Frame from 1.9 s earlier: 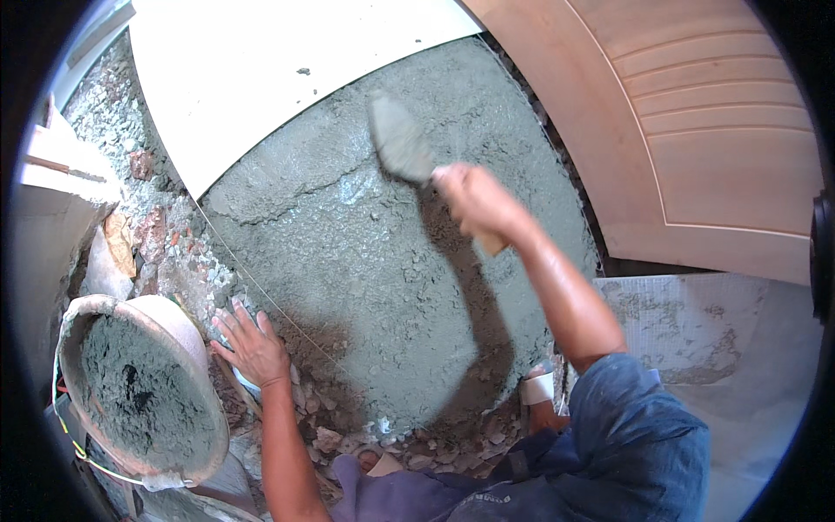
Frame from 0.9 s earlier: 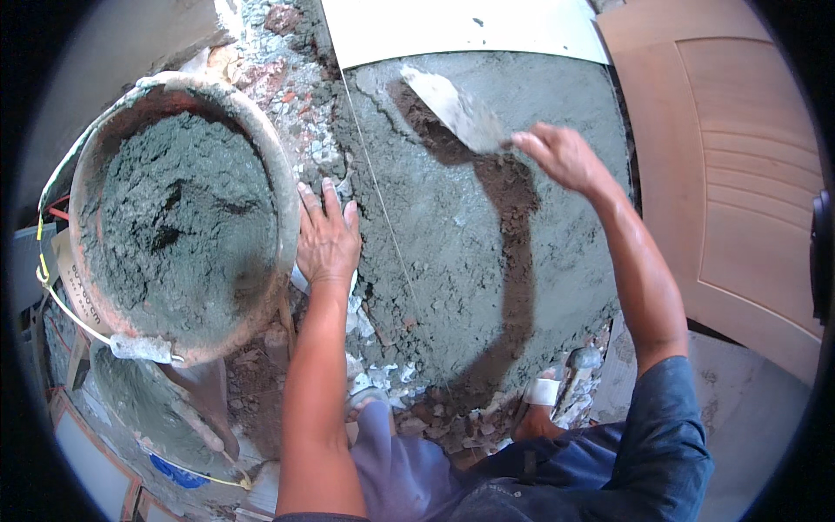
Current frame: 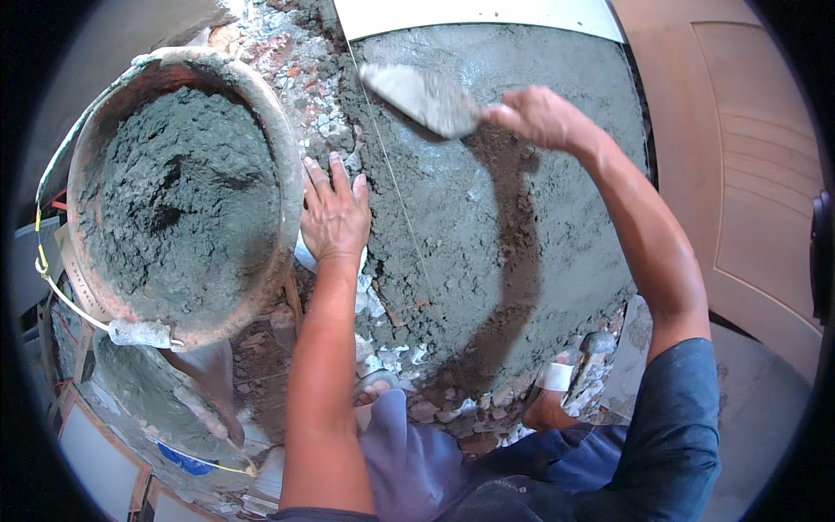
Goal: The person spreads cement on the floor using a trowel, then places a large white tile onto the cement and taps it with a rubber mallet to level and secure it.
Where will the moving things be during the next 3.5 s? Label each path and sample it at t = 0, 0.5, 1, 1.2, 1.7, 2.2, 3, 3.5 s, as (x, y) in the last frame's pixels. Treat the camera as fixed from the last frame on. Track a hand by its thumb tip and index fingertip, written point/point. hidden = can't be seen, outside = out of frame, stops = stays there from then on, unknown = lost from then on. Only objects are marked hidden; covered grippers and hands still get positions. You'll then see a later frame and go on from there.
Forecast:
steel trowel with wooden handle: (431, 103) (586, 114) (520, 130) (433, 111) (531, 177) (197, 239) (504, 174) (434, 175)
left hand: (359, 180)/(330, 156) (353, 181)/(324, 156) (358, 178)/(327, 153) (361, 177)/(330, 153) (357, 223)/(325, 196) (343, 325)/(321, 309) (397, 336)/(392, 323) (451, 340)/(443, 343)
right hand: (482, 111)/(513, 128) (601, 143)/(604, 160) (546, 173)/(553, 190) (464, 148)/(478, 163) (588, 258)/(609, 245) (241, 219)/(248, 187) (522, 257)/(543, 230) (483, 186)/(503, 180)

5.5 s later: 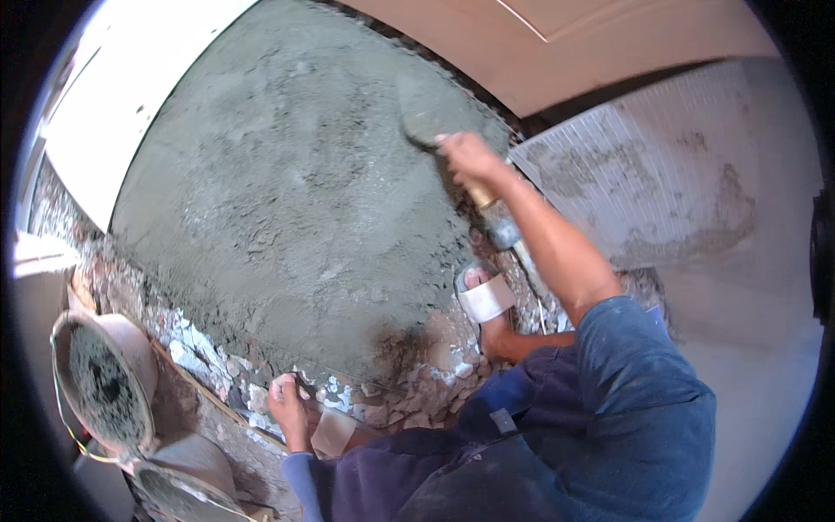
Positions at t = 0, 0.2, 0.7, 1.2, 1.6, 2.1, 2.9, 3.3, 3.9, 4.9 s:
steel trowel with wooden handle: (425, 120) (334, 225) (118, 288) (115, 383) (120, 383) (523, 119) (408, 103) (493, 170) (467, 141) (432, 104)
left hand: (288, 375)/(295, 376) (285, 373)/(291, 376) (195, 425)/(192, 404) (165, 443)/(154, 429) (204, 415)/(190, 416) (207, 399)/(194, 403) (190, 381)/(175, 390) (203, 372)/(187, 380) (199, 364)/(176, 365) (199, 365)/(186, 367)
right hand: (424, 141)/(432, 151) (372, 253)/(387, 249) (168, 290)/(161, 256) (119, 367)/(124, 352) (158, 395)/(161, 357) (534, 174)/(547, 162) (416, 131)/(418, 139) (491, 197)/(493, 198) (464, 163)/(464, 149) (420, 122)/(422, 129)

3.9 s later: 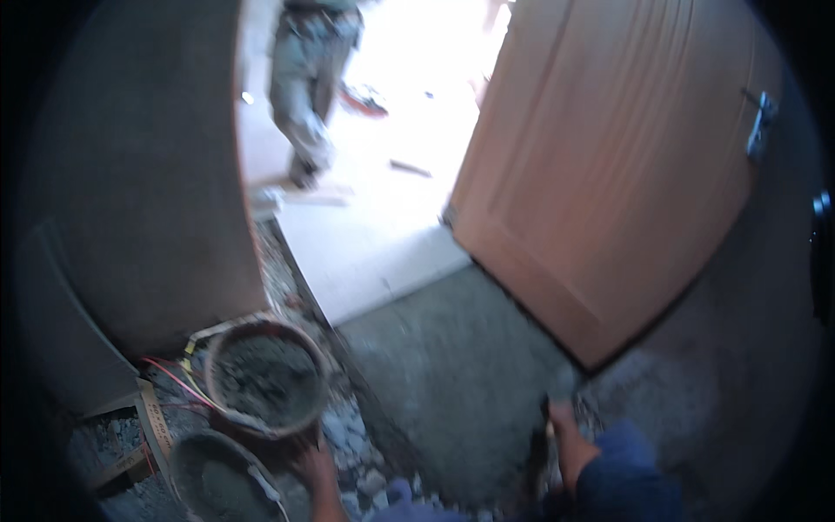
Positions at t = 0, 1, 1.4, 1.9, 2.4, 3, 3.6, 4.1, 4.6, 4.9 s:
steel trowel with wooden handle: (555, 386) (541, 359) (483, 331) (461, 314) (435, 314) (458, 314) (462, 327) (405, 327) (382, 341) (455, 321)
right hand: (551, 400)/(552, 392) (533, 368)/(532, 373) (482, 344)/(479, 352) (462, 328)/(462, 336) (440, 331)/(443, 332) (458, 326)/(461, 328) (477, 340)/(479, 345) (417, 347)/(422, 350) (401, 360)/(408, 365) (462, 392)/(469, 379)

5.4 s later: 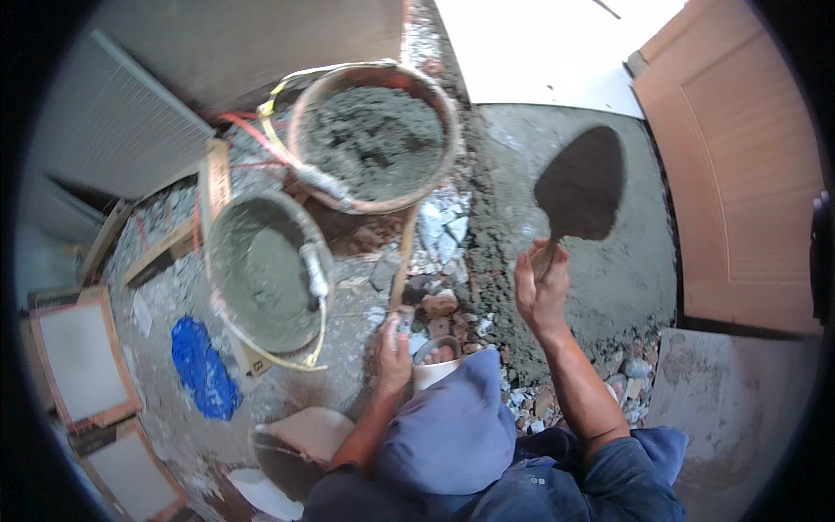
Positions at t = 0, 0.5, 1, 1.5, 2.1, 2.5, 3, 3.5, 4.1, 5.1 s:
steel trowel with wooden handle: (578, 193) (495, 168) (523, 228) (255, 259) (285, 302) (303, 312) (463, 256) (585, 195) (608, 179) (642, 175)
left hand: (400, 334)/(395, 319) outside outside (210, 300)/(227, 300) (236, 320)/(242, 305) (258, 352)/(258, 335) (273, 381)/(249, 354) (430, 238)/(407, 216) (427, 210)/(404, 192) (423, 222)/(402, 203)
right hand: (512, 261)/(530, 253) (501, 241)/(516, 235) (537, 267)/(546, 255) (291, 243)/(304, 236) (313, 294)/(322, 287) (340, 326)/(353, 308) (519, 297)/(514, 292) (599, 243)/(607, 237) (620, 204)/(629, 212) (646, 189)/(652, 204)

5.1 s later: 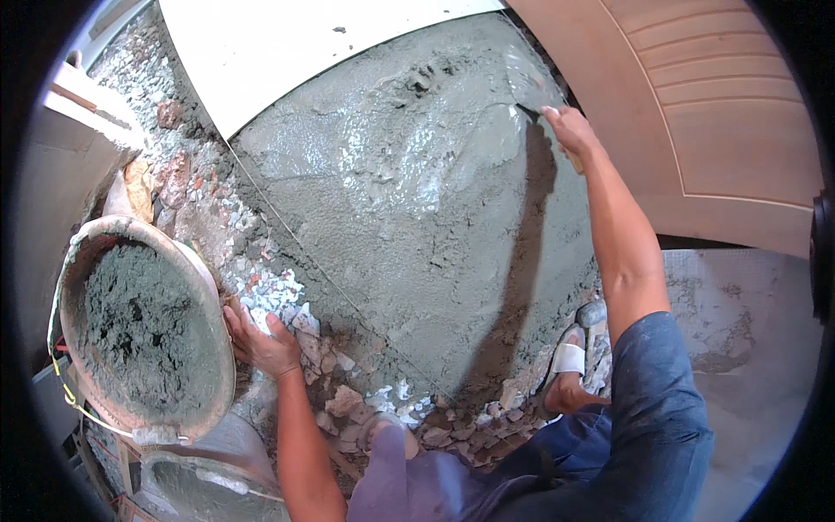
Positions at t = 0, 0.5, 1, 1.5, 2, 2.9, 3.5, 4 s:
steel trowel with wooden handle: (530, 86) (374, 158) (549, 97) (525, 135) (473, 174) (405, 163) (507, 324) (529, 183)
left hand: (269, 315)/(237, 305) (266, 310)/(234, 301) (265, 313)/(232, 302) (260, 307)/(231, 296) (269, 306)/(239, 300) (272, 304)/(245, 297) (268, 300)/(239, 294) (258, 297)/(227, 288)
right hand: (543, 107)/(554, 121) (421, 172)/(441, 186) (554, 110)/(555, 130) (538, 173)/(534, 167) (502, 219)/(504, 220) (479, 169)/(476, 155) (555, 336)/(557, 321) (534, 233)/(540, 217)

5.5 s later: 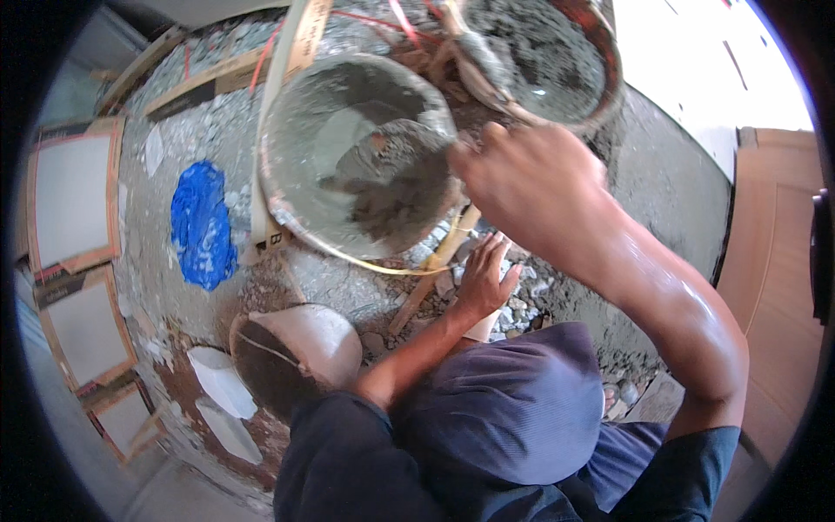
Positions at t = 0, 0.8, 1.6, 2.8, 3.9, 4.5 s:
steel trowel with wooden handle: (398, 154) (375, 195) (607, 314) (625, 347) (602, 302) (625, 311)
left hand: (516, 269)/(505, 240) (478, 262)/(457, 237) (465, 301)/(468, 281) (482, 311)/(495, 283) (474, 321)/(489, 291) (469, 321)/(479, 289)
right hand: (497, 183)/(483, 157) (435, 201)/(446, 198) (615, 363)/(620, 347) (627, 375)/(618, 384) (608, 343)/(610, 347) (625, 345)/(627, 354)

